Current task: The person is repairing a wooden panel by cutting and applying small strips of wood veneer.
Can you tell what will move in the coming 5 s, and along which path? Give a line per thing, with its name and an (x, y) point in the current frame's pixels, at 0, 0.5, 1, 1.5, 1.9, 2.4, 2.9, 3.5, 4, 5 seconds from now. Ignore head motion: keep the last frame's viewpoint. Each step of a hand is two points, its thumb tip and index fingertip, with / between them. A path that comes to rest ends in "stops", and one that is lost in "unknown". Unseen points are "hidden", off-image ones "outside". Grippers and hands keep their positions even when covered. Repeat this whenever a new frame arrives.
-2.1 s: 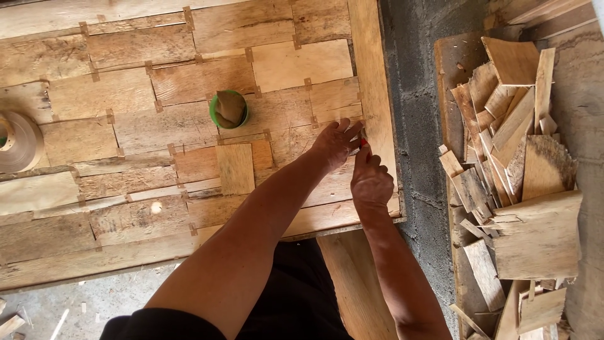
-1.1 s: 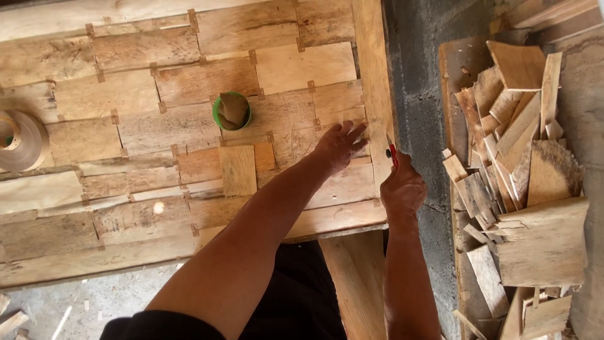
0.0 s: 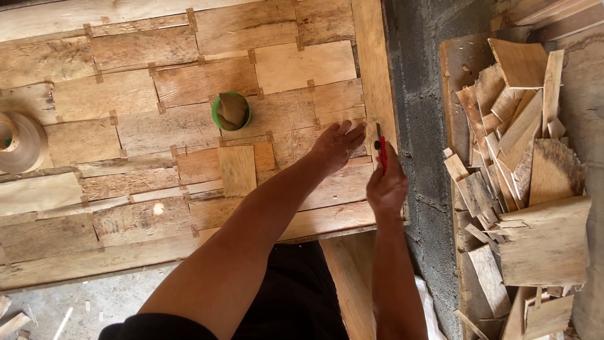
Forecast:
red utility knife: (381, 148) (388, 145) (380, 139) (380, 136) (379, 135) (376, 133) (377, 138) (378, 143) (379, 150) (380, 165)
right hand: (385, 161)/(390, 141) (380, 167)/(378, 142) (385, 148)/(387, 134) (385, 146)/(383, 131) (385, 146)/(385, 131) (384, 143)/(384, 132) (386, 149)/(384, 136) (386, 155)/(385, 141) (386, 161)/(387, 148) (385, 177)/(387, 164)

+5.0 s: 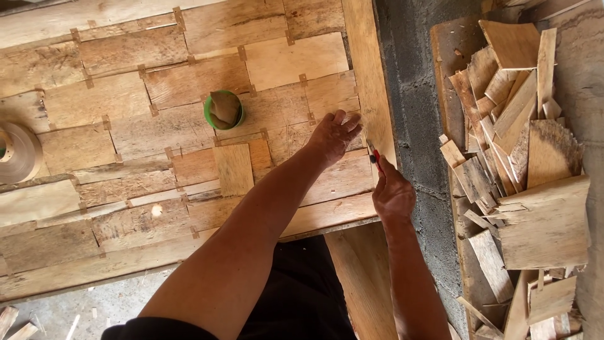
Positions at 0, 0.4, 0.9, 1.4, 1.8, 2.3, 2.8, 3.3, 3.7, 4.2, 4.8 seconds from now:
red utility knife: (376, 159) (375, 164) (379, 167) (377, 141) (373, 127) (371, 125) (370, 129) (370, 134) (371, 142) (373, 152) (375, 162)
left hand: (338, 144)/(360, 126) (346, 157)/(360, 130) (345, 155)/(360, 126) (346, 155)/(360, 126) (344, 155)/(360, 127) (342, 154)/(360, 125) (341, 153)/(360, 125) (342, 153)/(359, 125) stops
right hand: (381, 170)/(382, 157) (380, 176)/(382, 161) (385, 180)/(387, 163) (385, 153)/(383, 139) (381, 138)/(380, 124) (378, 136)/(377, 123) (379, 139)/(379, 129) (378, 145)/(379, 132) (378, 154)/(379, 143) (380, 165)/(382, 153) (381, 175)/(383, 160)

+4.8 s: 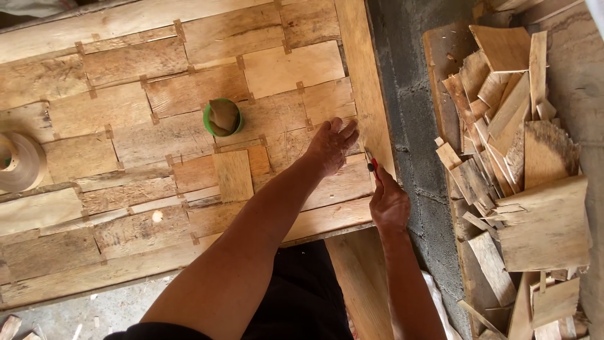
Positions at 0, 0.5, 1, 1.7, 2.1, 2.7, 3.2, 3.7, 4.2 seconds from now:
red utility knife: (373, 166) (371, 169) (385, 166) (374, 131) (372, 131) (377, 135) (378, 135) (382, 135) (379, 140)
right hand: (378, 179)/(381, 164) (375, 188)/(380, 173) (388, 180)/(391, 165) (381, 141)/(379, 125) (380, 140)/(379, 127) (386, 143)/(381, 132) (389, 144)/(382, 134) (387, 144)/(384, 132) (387, 150)/(384, 138)

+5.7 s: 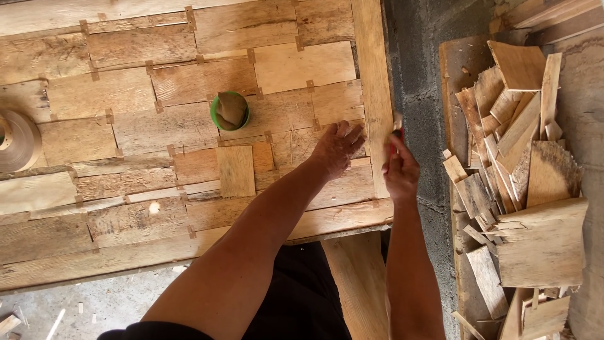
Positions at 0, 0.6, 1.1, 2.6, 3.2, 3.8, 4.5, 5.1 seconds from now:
red utility knife: (397, 132) (388, 101) (407, 129) (406, 112) (403, 145) (383, 149) (404, 217) (400, 137)
right hand: (393, 152)/(394, 135) (368, 125)/(373, 125) (387, 148)/(386, 147) (385, 134)/(386, 133) (399, 161)/(390, 154) (379, 174)/(378, 151) (389, 235)/(393, 230) (397, 168)/(390, 136)

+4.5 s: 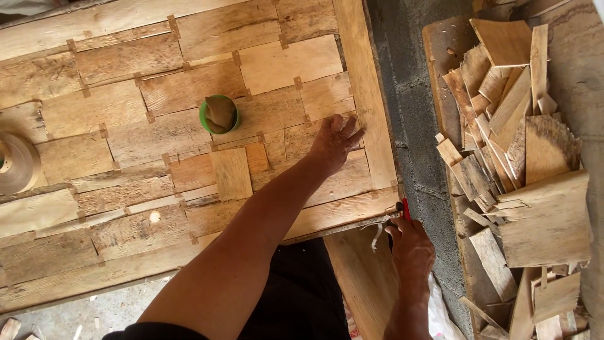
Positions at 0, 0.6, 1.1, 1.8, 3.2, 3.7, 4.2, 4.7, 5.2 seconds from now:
red utility knife: (404, 208) (393, 127) (389, 123) (372, 124) (369, 129) (370, 129) (371, 135) (372, 139) (374, 144)
right hand: (389, 227)/(394, 222) (393, 159)/(383, 128) (388, 150)/(380, 124) (381, 133)/(377, 120) (379, 139)/(377, 124) (380, 140)/(377, 125) (381, 144)/(378, 130) (382, 150)/(379, 137) (381, 154)/(380, 139)

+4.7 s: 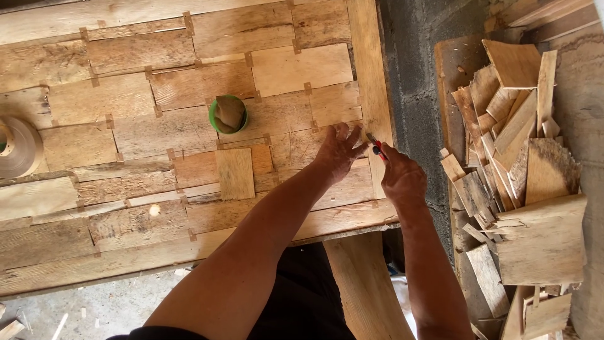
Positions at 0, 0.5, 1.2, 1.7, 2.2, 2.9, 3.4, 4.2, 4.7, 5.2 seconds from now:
red utility knife: (377, 148) (378, 153) (375, 163) (373, 173) (391, 171) (385, 116) (395, 115) (387, 117) (397, 115) (402, 147)
left hand: (343, 164)/(367, 144) (340, 164)/(362, 135) (342, 163)/(362, 135) (341, 161)/(362, 136) (343, 163)/(361, 137) (339, 167)/(360, 131) (339, 165)/(357, 129) (339, 163)/(359, 127) (340, 164)/(360, 128) (347, 158)/(371, 141)
right hand: (386, 160)/(384, 147) (385, 164)/(385, 149) (378, 177)/(381, 161) (377, 188)/(380, 174) (392, 184)/(398, 164) (361, 136)/(366, 136) (376, 135)/(376, 128) (361, 138)/(368, 128) (375, 136)/(376, 133) (393, 163)/(386, 151)

